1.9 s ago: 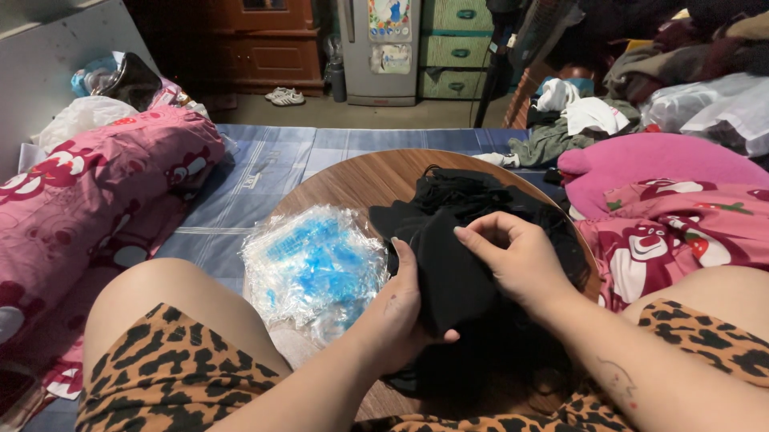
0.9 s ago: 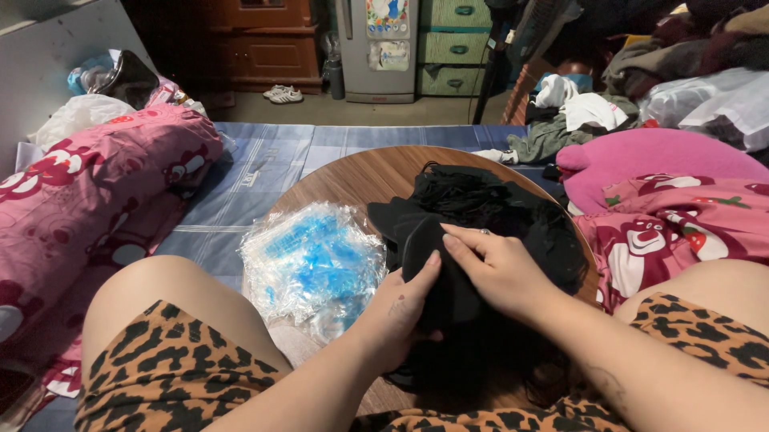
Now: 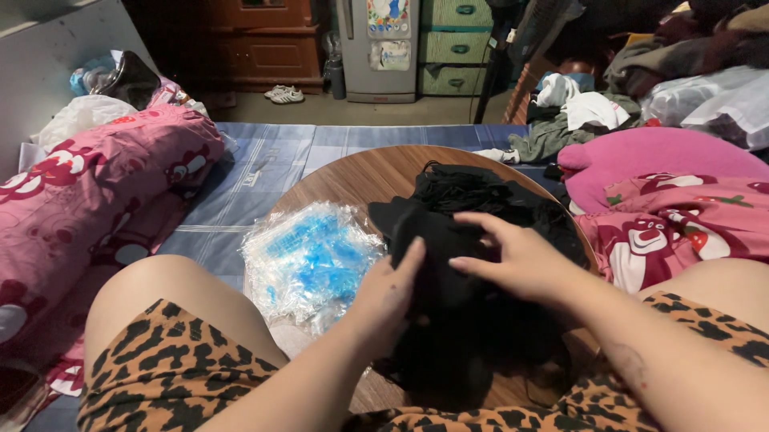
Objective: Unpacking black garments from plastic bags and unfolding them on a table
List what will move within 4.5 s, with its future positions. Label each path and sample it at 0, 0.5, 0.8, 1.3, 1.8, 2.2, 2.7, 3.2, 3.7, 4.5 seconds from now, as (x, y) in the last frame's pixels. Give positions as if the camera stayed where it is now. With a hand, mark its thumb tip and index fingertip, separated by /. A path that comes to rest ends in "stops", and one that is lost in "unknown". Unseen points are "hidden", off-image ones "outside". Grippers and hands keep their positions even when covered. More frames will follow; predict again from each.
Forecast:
stack of black face masks: (430, 254) (404, 247) (409, 249) (417, 256) (421, 257) (421, 257) (422, 256) (435, 264) (442, 268) (442, 268)
black face mask: hidden (498, 283) (498, 283) (497, 281) (503, 267) (518, 235) (494, 206) (454, 256) (449, 263) (447, 263)
left hand: (421, 238)/(432, 265) (379, 230)/(386, 260) (385, 231)/(390, 261) (389, 233)/(391, 262) (388, 235)/(401, 262) (389, 236)/(402, 259) (400, 236)/(417, 260) (390, 224)/(449, 252) (389, 224)/(443, 250) (433, 240)/(445, 263)
right hand: (456, 265)/(454, 222) (484, 263)/(501, 235) (487, 294)/(510, 261) (497, 292)/(515, 291) (493, 276)/(502, 272) (521, 206)/(527, 213) (519, 189)/(524, 182) (461, 231)/(460, 220) (455, 236)/(453, 221) (452, 237)/(448, 224)

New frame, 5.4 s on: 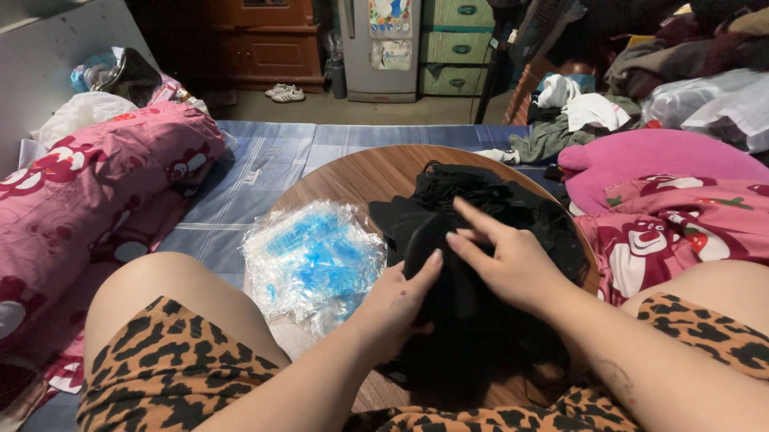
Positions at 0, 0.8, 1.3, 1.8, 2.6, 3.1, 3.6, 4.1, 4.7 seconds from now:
stack of black face masks: (445, 269) (431, 247) (455, 268) (456, 254) (458, 259) (454, 274) (459, 266) (460, 257) (460, 239)
clear plastic bag: hidden hidden (317, 257) (318, 254) (324, 254) (410, 221) (413, 239) (416, 234) (419, 227)
left hand: (441, 250)/(446, 272) (406, 226)/(410, 259) (455, 249)/(454, 289) (298, 271)/(285, 275) (287, 271)/(280, 270) (412, 268)/(414, 262) (418, 268)/(401, 245) (414, 268)/(416, 258) (400, 219)/(409, 224)
right hand: (455, 242)/(455, 200) (464, 276)/(462, 244) (446, 259)/(440, 258) (455, 238)/(452, 235) (455, 243)/(456, 242) (459, 275)/(451, 253) (460, 261)/(463, 252) (465, 253)/(469, 243) (472, 226)/(467, 206)

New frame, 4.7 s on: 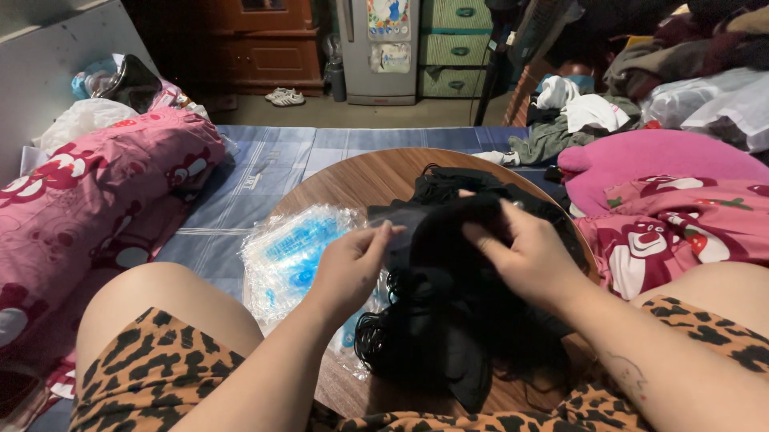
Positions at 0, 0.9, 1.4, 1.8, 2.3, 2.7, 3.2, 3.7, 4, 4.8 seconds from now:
stack of black face masks: (457, 242) (438, 290) (445, 280) (463, 284) (466, 288) (468, 282) (471, 268) (473, 263) (450, 239) (444, 241)
clear plastic bag: (415, 230) (421, 235) (415, 232) (418, 231) (414, 234) (419, 234) (424, 224) (433, 213) (442, 216) (436, 233)
left hand: (397, 223)/(406, 227) (419, 243)/(430, 249) (418, 232)/(432, 226) (432, 243)/(450, 233) (440, 253)/(457, 245) (441, 251)/(452, 243) (447, 237)/(459, 227) (472, 256)/(482, 236) (493, 275)/(508, 258) (494, 277)/(510, 264)
right hand: (469, 228)/(464, 209) (434, 284)/(424, 270) (441, 259)/(434, 265) (455, 245)/(450, 250) (459, 246)/(456, 258) (465, 242)/(462, 256) (459, 233)/(461, 241) (462, 229)/(456, 224) (463, 230)/(463, 233) (453, 231)/(459, 249)

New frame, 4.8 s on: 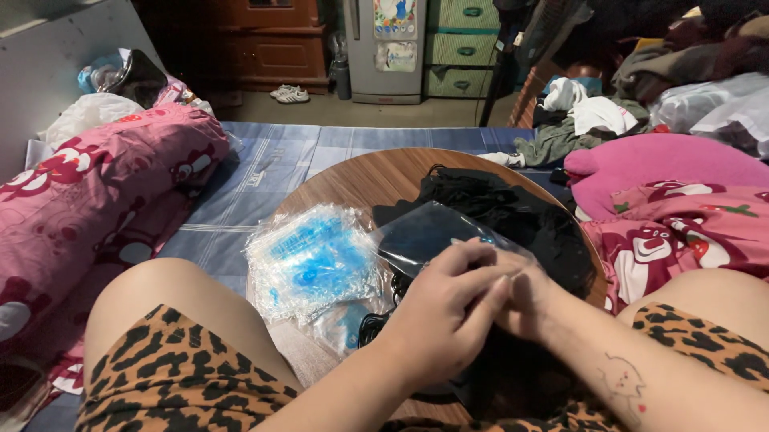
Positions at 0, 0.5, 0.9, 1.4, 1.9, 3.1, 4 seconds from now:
stack of black face masks: (449, 246) (446, 247) (471, 253) (459, 270) (450, 271) (461, 243) (421, 236)
clear plastic bag: (442, 240) (449, 244) (481, 253) (475, 272) (469, 273) (458, 240) (414, 236)
left hand: (502, 288)/(519, 273) (523, 314)/(541, 302) (415, 232)/(424, 230) (415, 240)/(416, 255) (441, 245)/(433, 268) (425, 233)/(432, 243) (410, 224)/(404, 234)
right hand: (459, 236)/(464, 254) (460, 236)/(459, 246) (474, 228)/(473, 229) (453, 263)/(455, 260) (445, 264)/(448, 259) (491, 210)/(481, 218) (470, 214)/(468, 236)

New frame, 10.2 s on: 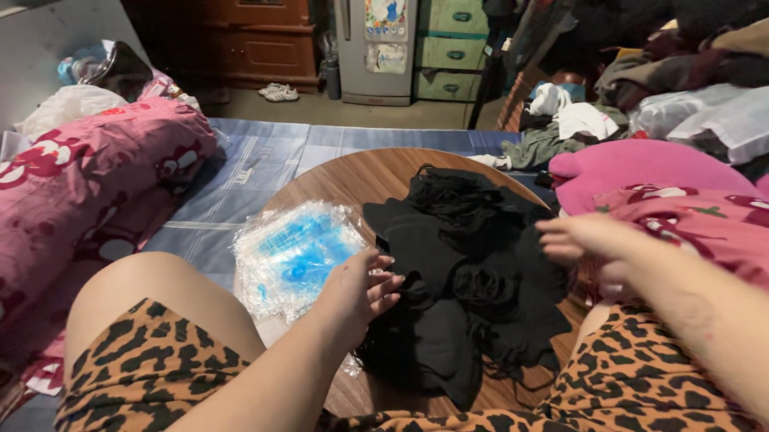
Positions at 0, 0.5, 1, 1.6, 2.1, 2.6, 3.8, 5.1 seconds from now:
bunch of black face masks: (533, 257) (527, 253) (537, 225) (512, 260) (510, 261) (506, 262) (518, 248) (518, 248)
black face mask: hidden hidden hidden hidden (503, 269) (502, 269) (455, 288) (363, 237)
left hand: (378, 253)/(389, 265) (385, 261)/(396, 273) (384, 265)/(393, 271) (385, 265)/(393, 270) (387, 264)/(397, 270) (389, 263)/(400, 272) (453, 275)/(451, 301) (344, 228)/(364, 231)
right hand: (537, 221)/(551, 223) (491, 254)/(511, 254) (540, 206)/(556, 205) (520, 260)/(530, 238) (490, 263)/(516, 245) (489, 269)/(518, 249) (443, 258)/(443, 260) (459, 392)/(420, 322)

